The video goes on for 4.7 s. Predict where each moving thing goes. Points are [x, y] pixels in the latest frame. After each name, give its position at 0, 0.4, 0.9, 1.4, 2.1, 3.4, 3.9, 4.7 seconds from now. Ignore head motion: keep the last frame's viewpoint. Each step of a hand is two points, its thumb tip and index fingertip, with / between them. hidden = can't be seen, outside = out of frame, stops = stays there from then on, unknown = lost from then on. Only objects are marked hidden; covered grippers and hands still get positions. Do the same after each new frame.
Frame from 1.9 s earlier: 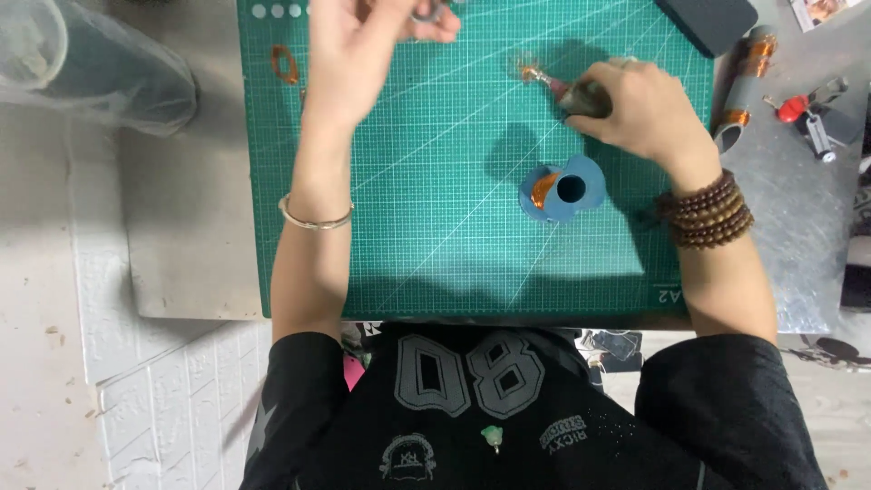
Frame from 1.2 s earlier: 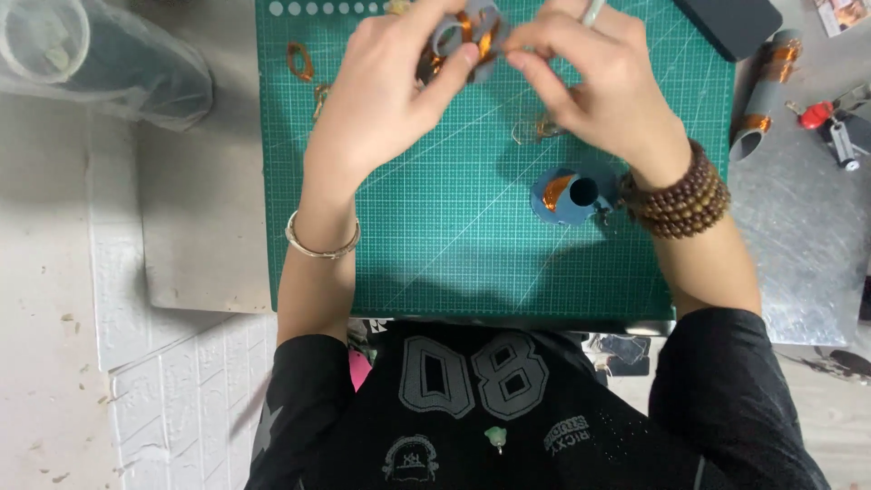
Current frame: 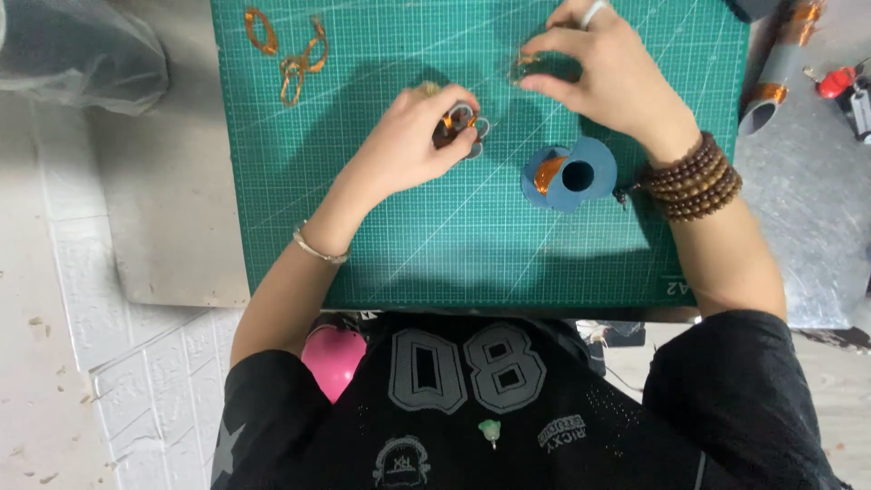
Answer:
metal motor armature: hidden hidden [579, 83] [579, 83] [593, 98] [608, 52] stops
tangle of thin copper wire: [524, 65] [524, 49] [538, 22] [542, 35] hidden [531, 50] [522, 63] [525, 54]
left hand: [477, 131]/[472, 117] [510, 82]/[495, 59] [529, 65]/[529, 66] [520, 75]/[517, 81] [547, 117]/[565, 58] [520, 45]/[523, 49] [533, 86]/[522, 40] [500, 58]/[528, 51]
right hand: [523, 81]/[525, 52] [526, 48]/[531, 42] [539, 23]/[543, 31] [549, 25]/[545, 18] [582, 103]/[596, 65] [543, 78]/[554, 62] [540, 62]/[550, 69] [555, 55]/[562, 56]

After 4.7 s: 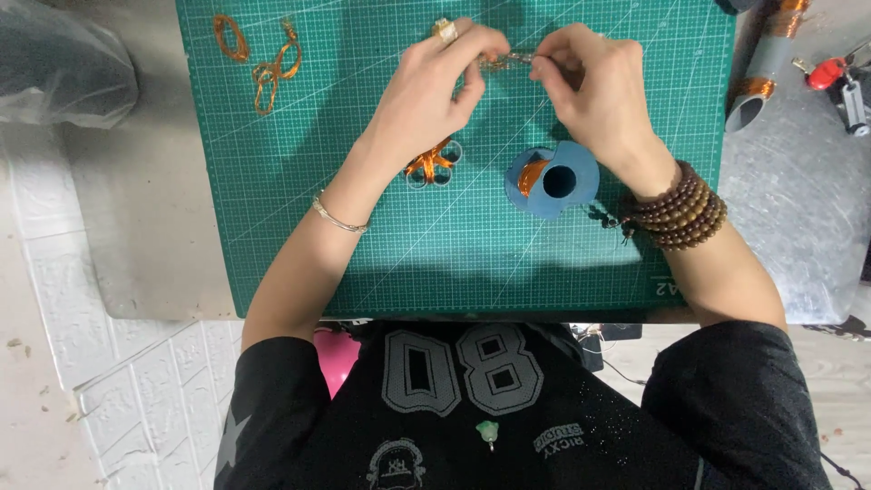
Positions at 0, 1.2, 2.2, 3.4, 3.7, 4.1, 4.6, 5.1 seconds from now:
left hand: [475, 64]/[503, 56] [502, 56]/[500, 58] [513, 76]/[516, 52] [512, 80]/[524, 59] [525, 86]/[532, 68] [496, 51]/[505, 48] [497, 49]/[505, 42] [500, 56]/[516, 47]
right hand: [533, 59]/[540, 59] [520, 74]/[521, 75] [522, 63]/[524, 65] [513, 76]/[519, 78] [509, 81]/[516, 84] [516, 81]/[524, 86] [512, 90]/[504, 81] [520, 67]/[516, 87]

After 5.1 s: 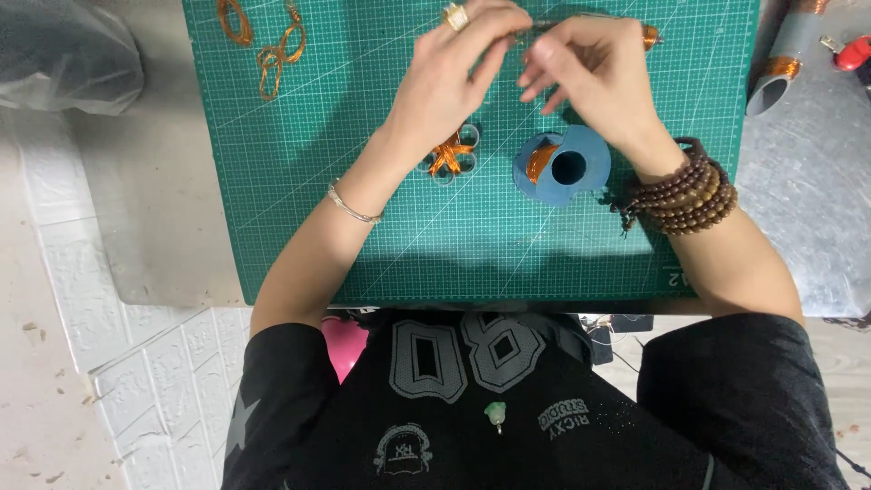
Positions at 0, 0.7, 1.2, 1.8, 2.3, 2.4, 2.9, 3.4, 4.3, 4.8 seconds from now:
tangle of thin copper wire: [517, 37] [506, 41] [499, 44] [491, 47] [497, 59] [496, 62] [499, 69] [481, 48] [471, 56] [490, 47]
left hand: [508, 39]/[525, 28] [515, 43]/[516, 11] [509, 29]/[506, 30] [502, 29]/[506, 24] [509, 34]/[513, 32] [511, 35]/[514, 32] [519, 48]/[521, 37] [505, 48]/[513, 32] [505, 42]/[510, 44] [509, 52]/[512, 37]
right hand: [528, 50]/[524, 71] [555, 32]/[538, 56] [542, 42]/[532, 67] [532, 43]/[527, 48] [538, 40]/[539, 46] [533, 41]/[535, 49] [533, 39]/[535, 48] [543, 37]/[547, 44] [518, 54]/[512, 44] [517, 51]/[533, 64]

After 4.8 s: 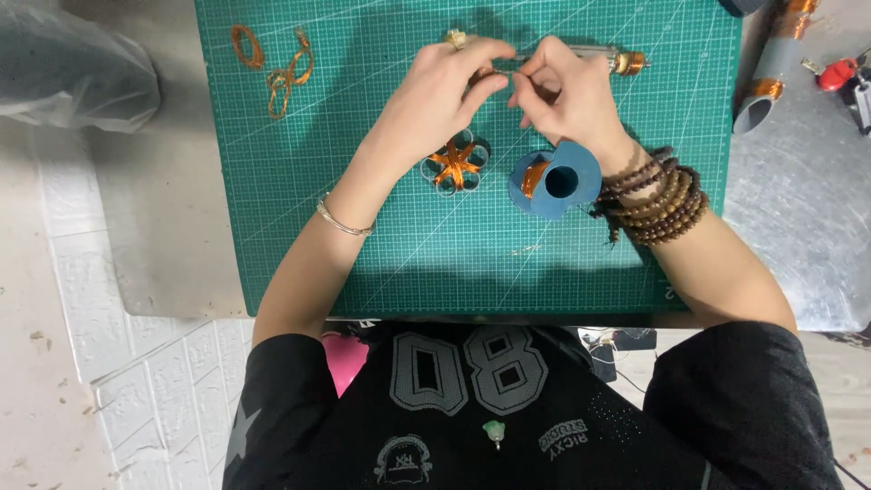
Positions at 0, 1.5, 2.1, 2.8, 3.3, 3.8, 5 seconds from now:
tangle of thin copper wire: [486, 71] [469, 65] [486, 73] [507, 59] [501, 57] [464, 69] [467, 65]
left hand: [503, 75]/[506, 61] [494, 58]/[502, 57] [500, 63]/[507, 66] [503, 65]/[506, 63] [497, 58]/[503, 47] [499, 57]/[496, 79] [502, 55]/[486, 88]
right hand: [510, 74]/[526, 86] [520, 67]/[520, 66] [522, 64]/[521, 63] [526, 57]/[518, 51] [521, 54]/[519, 68] [511, 70]/[522, 59] [515, 76]/[518, 72]

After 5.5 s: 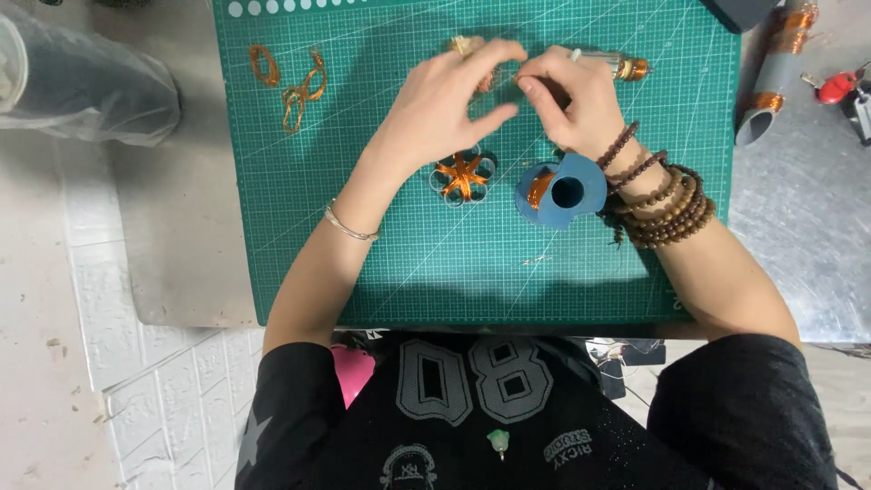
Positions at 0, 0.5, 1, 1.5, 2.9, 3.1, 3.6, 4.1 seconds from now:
tangle of thin copper wire: [487, 82] [497, 82] [506, 83] [516, 84] hidden [510, 89] [477, 97] [476, 86]
left hand: [514, 102]/[517, 62] [492, 72]/[501, 72] [504, 80]/[496, 84] [509, 90]/[498, 92] [489, 78]/[516, 67] [493, 87]/[503, 82] [501, 90]/[499, 98] [501, 80]/[498, 93]
right hand: [524, 81]/[520, 85] [518, 84]/[520, 97] [511, 91]/[510, 91] [518, 93]/[510, 108] [531, 82]/[527, 94] [527, 87]/[524, 100] [521, 92]/[520, 104] [517, 94]/[535, 91]

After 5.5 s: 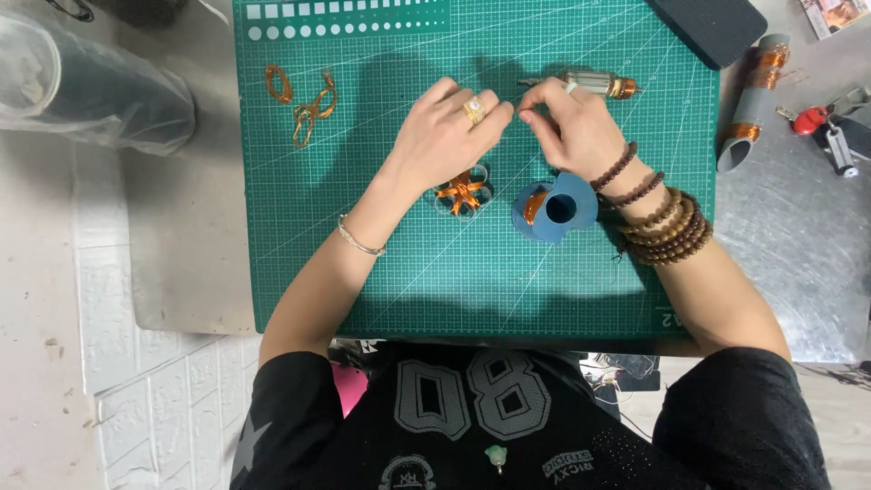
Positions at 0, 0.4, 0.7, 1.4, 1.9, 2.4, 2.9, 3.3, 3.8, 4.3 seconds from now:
tangle of thin copper wire: hidden [467, 106] [466, 109] [476, 126] [482, 121] [487, 117] [490, 115] [471, 114] [501, 97] [475, 53]
left hand: [498, 106]/[501, 110] [497, 98]/[495, 106] [499, 99]/[501, 105] [499, 102]/[506, 95] [491, 109]/[501, 111] [524, 114]/[524, 123] [493, 107]/[500, 111] [477, 77]/[499, 86] [490, 108]/[496, 82] [498, 98]/[505, 60]
right hand: [525, 112]/[527, 108] [524, 111]/[532, 108] [524, 107]/[526, 111] [516, 117]/[516, 117] [518, 116]/[516, 130] [520, 120]/[521, 131] [518, 115]/[517, 123] [511, 123]/[511, 127] [531, 106]/[509, 94] [522, 127]/[497, 125]

